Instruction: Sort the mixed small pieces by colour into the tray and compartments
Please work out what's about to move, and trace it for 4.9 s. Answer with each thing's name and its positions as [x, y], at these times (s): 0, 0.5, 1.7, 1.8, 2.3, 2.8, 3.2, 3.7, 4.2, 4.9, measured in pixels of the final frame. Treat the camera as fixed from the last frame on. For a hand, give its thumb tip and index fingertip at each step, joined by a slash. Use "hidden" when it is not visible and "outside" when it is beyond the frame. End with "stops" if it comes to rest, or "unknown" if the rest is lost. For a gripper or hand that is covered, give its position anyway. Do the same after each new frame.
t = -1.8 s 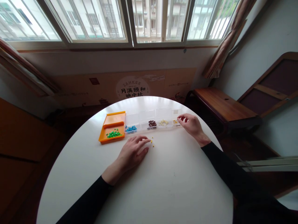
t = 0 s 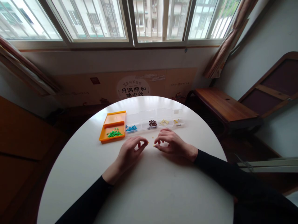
small yellow piece: [149, 142] [152, 146] [159, 133] [167, 124] hidden hidden hidden hidden hidden hidden
small yellow piece: [154, 146] hidden hidden hidden hidden hidden [154, 146] [154, 144] [161, 135] [176, 119]
left hand: [146, 144]/[147, 144] [150, 146]/[149, 147] [151, 150]/[153, 150] [150, 150]/[150, 151] [149, 149]/[149, 150] [147, 144]/[147, 145] [153, 145]/[150, 144] [153, 145]/[149, 144] [149, 147]/[150, 145] [151, 150]/[156, 139]
right hand: [156, 146]/[156, 146] [154, 146]/[154, 147] [163, 133]/[162, 134] [169, 125]/[169, 126] [180, 118]/[179, 120] [166, 130]/[166, 132] [155, 145]/[154, 145] [155, 146]/[155, 147] [162, 136]/[162, 137] [176, 119]/[177, 120]

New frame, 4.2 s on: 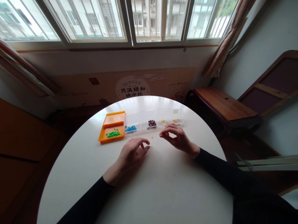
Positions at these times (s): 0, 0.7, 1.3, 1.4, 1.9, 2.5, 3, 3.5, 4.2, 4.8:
small yellow piece: [160, 135] [175, 119] hidden hidden hidden hidden hidden hidden hidden hidden
small yellow piece: [152, 137] hidden hidden hidden hidden [151, 143] [153, 142] [153, 142] [153, 141] [158, 137]
left hand: [148, 147]/[149, 145] [150, 150]/[155, 139] [150, 148]/[152, 145] [148, 147]/[151, 146] [147, 145]/[149, 144] [152, 143]/[151, 145] [152, 144]/[152, 144] [152, 143]/[152, 145] [152, 144]/[153, 145] [145, 144]/[146, 141]
right hand: [161, 136]/[161, 137] [175, 119]/[176, 120] [177, 118]/[176, 120] [175, 119]/[175, 122] [166, 129]/[166, 132] [154, 148]/[156, 145] [155, 144]/[154, 144] [155, 144]/[153, 144] [156, 143]/[155, 143] [159, 137]/[160, 138]

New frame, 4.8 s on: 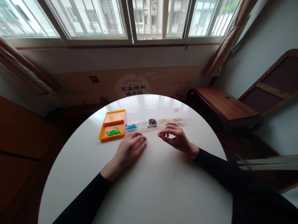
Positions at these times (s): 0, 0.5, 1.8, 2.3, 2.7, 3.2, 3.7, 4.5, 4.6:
small yellow piece: [158, 135] [158, 134] [178, 117] hidden hidden hidden hidden hidden hidden
right hand: [159, 135]/[159, 136] [160, 135]/[160, 136] [179, 117]/[178, 118] [173, 122]/[173, 120] [173, 124]/[170, 123] [173, 123]/[170, 124] [176, 122]/[172, 120] stops

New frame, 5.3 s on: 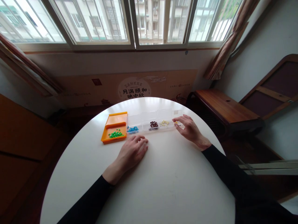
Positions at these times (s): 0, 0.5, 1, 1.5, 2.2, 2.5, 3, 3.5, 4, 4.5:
orange hinged box with green pieces: [115, 128] [115, 128] [115, 128] [115, 128] [115, 128] [112, 130] [105, 145] [121, 156] [120, 161] [130, 161]
left hand: [146, 146]/[148, 143] [146, 147]/[148, 144] [147, 154]/[148, 141] [139, 147]/[140, 135] [106, 126]/[102, 124] [104, 128]/[102, 126] [96, 145]/[92, 140] [111, 156]/[108, 148] [110, 161]/[109, 153] [118, 159]/[119, 151]
right hand: [176, 124]/[172, 122] [168, 135]/[163, 129] [164, 151]/[158, 135] [164, 151]/[158, 136] unknown

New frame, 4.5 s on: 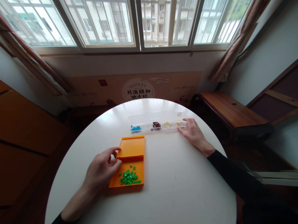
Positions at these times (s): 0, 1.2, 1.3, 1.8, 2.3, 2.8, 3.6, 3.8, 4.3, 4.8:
orange hinged box with green pieces: [130, 161] [148, 153] [149, 153] [151, 152] [151, 154] [157, 155] [153, 153] [152, 154] [154, 153] [157, 147]
clear box with blue pieces: [137, 128] [125, 129] stops
clear box with dark brown pieces: [154, 126] [142, 127] stops
clear box with cream pieces: [167, 125] [156, 125] stops
clear box with yellow pieces: [180, 125] [167, 125] stops
left hand: [118, 159]/[120, 151] [136, 150]/[138, 142] [138, 150]/[138, 143] [141, 157]/[139, 148] [140, 154]/[140, 146] [141, 179]/[143, 143] [137, 151]/[139, 143] [136, 152]/[140, 145] [140, 155]/[142, 149] [140, 156]/[143, 153]
right hand: [180, 128]/[183, 120] [167, 131]/[167, 133] [162, 136]/[164, 136] [162, 140]/[160, 131] [162, 139]/[159, 134] [167, 133]/[163, 130] [158, 164]/[152, 156] [159, 174]/[151, 156] [159, 170]/[151, 157] [162, 160]/[155, 140]

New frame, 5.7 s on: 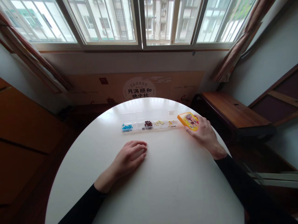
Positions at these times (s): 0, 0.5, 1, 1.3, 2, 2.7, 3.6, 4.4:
clear box with blue pieces: [129, 127] [129, 127] [129, 127] [129, 127] [129, 127] [127, 128] [126, 133] [126, 133]
left hand: [144, 154]/[147, 152] [143, 154]/[147, 152] [143, 154]/[147, 152] [140, 149]/[143, 146] [133, 129]/[125, 111] [130, 131]/[128, 128] [131, 137]/[128, 129] [132, 137]/[128, 129]
right hand: [187, 127]/[194, 116] [184, 129]/[192, 121] [185, 128]/[192, 121] [178, 133]/[178, 124] [166, 152]/[161, 146] stops

